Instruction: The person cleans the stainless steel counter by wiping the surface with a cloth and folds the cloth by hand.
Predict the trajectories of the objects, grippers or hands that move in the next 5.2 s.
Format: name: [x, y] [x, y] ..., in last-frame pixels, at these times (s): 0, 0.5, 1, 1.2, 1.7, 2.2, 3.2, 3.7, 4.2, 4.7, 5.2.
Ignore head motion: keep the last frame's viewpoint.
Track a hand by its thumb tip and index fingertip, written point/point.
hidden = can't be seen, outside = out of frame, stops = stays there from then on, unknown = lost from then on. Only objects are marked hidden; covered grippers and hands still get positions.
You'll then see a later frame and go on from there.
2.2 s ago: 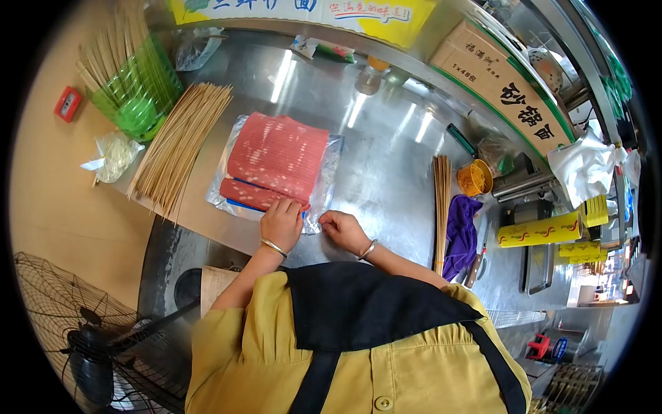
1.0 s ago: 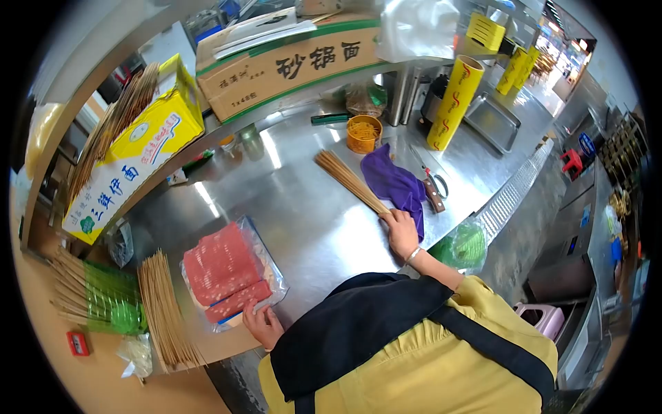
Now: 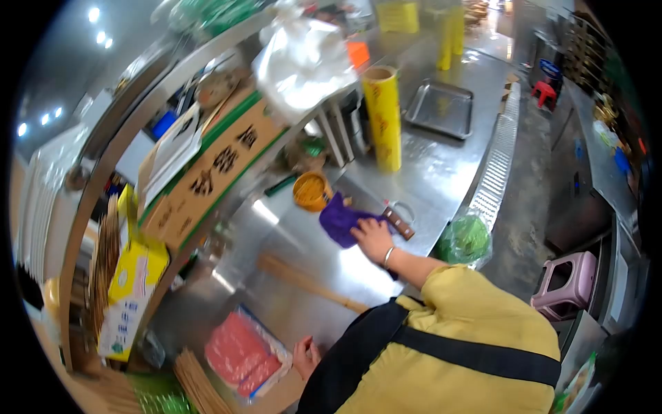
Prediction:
purple cloth: [343, 220] [346, 212] [345, 213] [347, 248] [322, 308] [269, 277] [264, 226] [285, 219] [267, 225] stops
bundle of brown bamboo skewers: [310, 285] [301, 272] [300, 277] [284, 282] [260, 347] [273, 318] [271, 326] [270, 326] [270, 328] [264, 325] [263, 326]
green utility knife: [280, 185] [280, 185] [280, 185] [280, 185] [280, 185] [280, 185] [280, 185] [294, 179] [310, 173] [327, 166] [340, 193]
left hand: [311, 346]/[310, 339] [341, 295]/[332, 288] [338, 304]/[323, 300] [332, 313]/[315, 311] [320, 363]/[306, 369] [323, 351]/[309, 352] [327, 352]/[317, 355] [327, 353]/[316, 356] [325, 354]/[312, 357] [318, 351]/[307, 354] [320, 351]/[308, 353]
right hand: [360, 241]/[354, 230] [368, 226]/[361, 215] [370, 226]/[362, 222] [375, 263]/[366, 260] [345, 321]/[331, 324] [269, 303]/[262, 300] [263, 237]/[256, 228] [259, 199]/[257, 191] [260, 209]/[260, 202] [328, 170]/[323, 160] [260, 224]/[250, 215]

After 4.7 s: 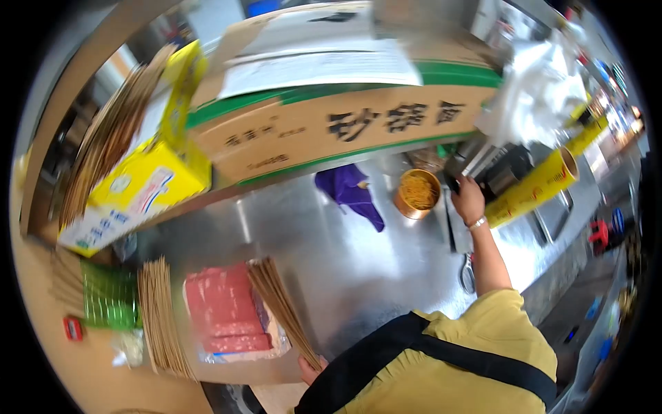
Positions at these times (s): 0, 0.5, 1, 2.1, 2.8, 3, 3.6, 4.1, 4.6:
purple cloth: [349, 191] [349, 191] [385, 173] [305, 249] [386, 311] [395, 317] [393, 327] [408, 327] [405, 325]
bundle of brown bamboo skewers: [283, 312] [289, 311] [289, 312] [276, 300] hidden hidden hidden [339, 253] [359, 227]
green utility knife: [452, 183] [441, 216] stops
left hand: [320, 357]/[305, 352] [322, 357]/[306, 352] [322, 358]/[307, 352] [327, 334]/[315, 327] unknown
right hand: [454, 192]/[457, 178] [359, 205]/[356, 188] [359, 171]/[361, 168] [320, 277]/[308, 268] [399, 342]/[383, 335] [405, 344]/[393, 339] [411, 336]/[402, 327] [420, 345]/[420, 335] [419, 344]/[419, 332]

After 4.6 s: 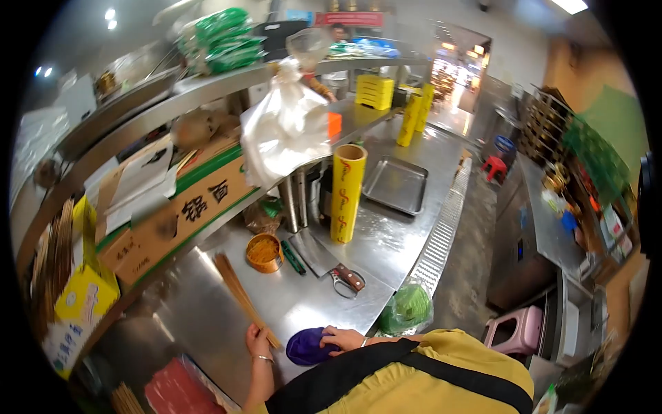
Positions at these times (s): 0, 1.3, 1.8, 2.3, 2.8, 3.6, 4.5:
purple cloth: [307, 347] [302, 350] [266, 411] outside outside [283, 364] [280, 344]
bundle of brown bamboo skewers: [246, 300] [243, 263] stops
left hand: [266, 328]/[259, 320] [311, 360]/[298, 344] outside outside outside [295, 385]/[282, 391] [282, 352]/[272, 350]
right hand: [332, 355]/[322, 346] [319, 358]/[310, 350] [281, 412]/[269, 410] [288, 360]/[281, 357] [321, 339]/[317, 333] [344, 332]/[336, 330] [309, 223]/[312, 218]

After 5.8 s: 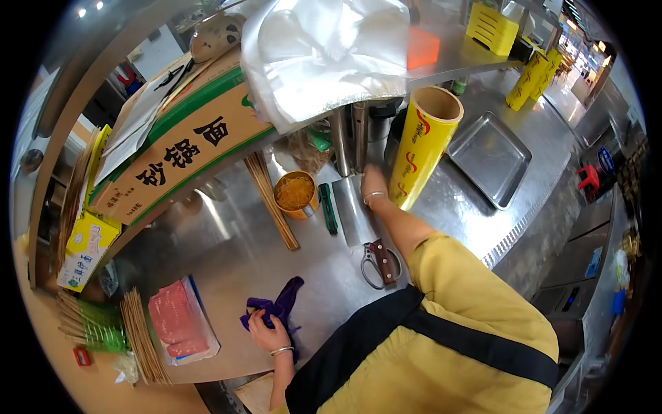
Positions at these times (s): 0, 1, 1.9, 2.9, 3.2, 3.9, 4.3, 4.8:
purple cloth: [276, 309] [283, 311] [279, 302] [273, 314] [274, 312] [307, 314] [274, 287] [263, 325]
small pale scrap: hidden [538, 251] [549, 306] hidden hidden hidden hidden hidden
left hand: [271, 317]/[263, 312] [274, 317]/[265, 314] [271, 320]/[261, 315] [272, 325]/[264, 321] [273, 325]/[264, 321] [309, 332]/[301, 318] [275, 297]/[266, 286] [260, 334]/[253, 323]
right hand: [365, 175]/[364, 171] [540, 258]/[542, 243] [552, 307]/[561, 296] unknown

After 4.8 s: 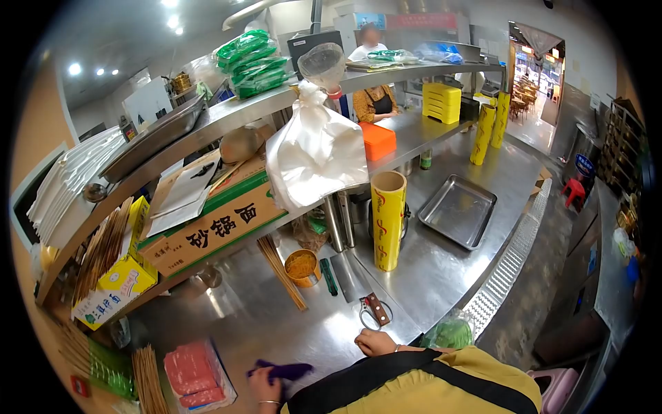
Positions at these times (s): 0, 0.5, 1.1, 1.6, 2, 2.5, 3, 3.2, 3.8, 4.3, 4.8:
purple cloth: [279, 372] [302, 331] [230, 364] [311, 354] [247, 370] [256, 375] [266, 380] [258, 367] [257, 363] [315, 369] [248, 366]
left hand: [277, 379]/[270, 370] [307, 347]/[300, 338] [244, 368]/[235, 362] [319, 371]/[321, 358] [256, 383]/[246, 375] [315, 358]/[315, 349] [277, 386]/[267, 377] [263, 373]/[249, 370] [262, 367]/[251, 363] [325, 382]/[326, 371] [252, 365]/[243, 353]

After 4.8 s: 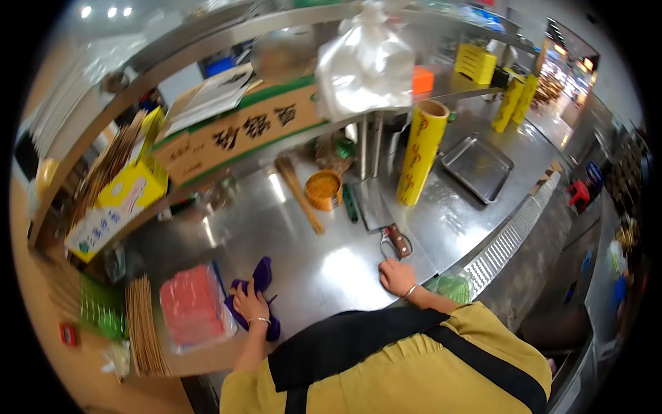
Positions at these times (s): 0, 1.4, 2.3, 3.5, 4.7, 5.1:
purple cloth: [254, 293] [316, 274] [302, 277] [294, 255] stops
left hand: [259, 293]/[251, 279] [322, 288]/[314, 279] [313, 291]/[291, 279] [355, 276]/[347, 266] [279, 304]/[291, 295] [283, 304]/[289, 295]
right hand: [382, 273]/[383, 269] [382, 276]/[379, 274] [385, 275]/[382, 272] [353, 265]/[360, 275] [280, 317]/[279, 313] [283, 300]/[283, 298]

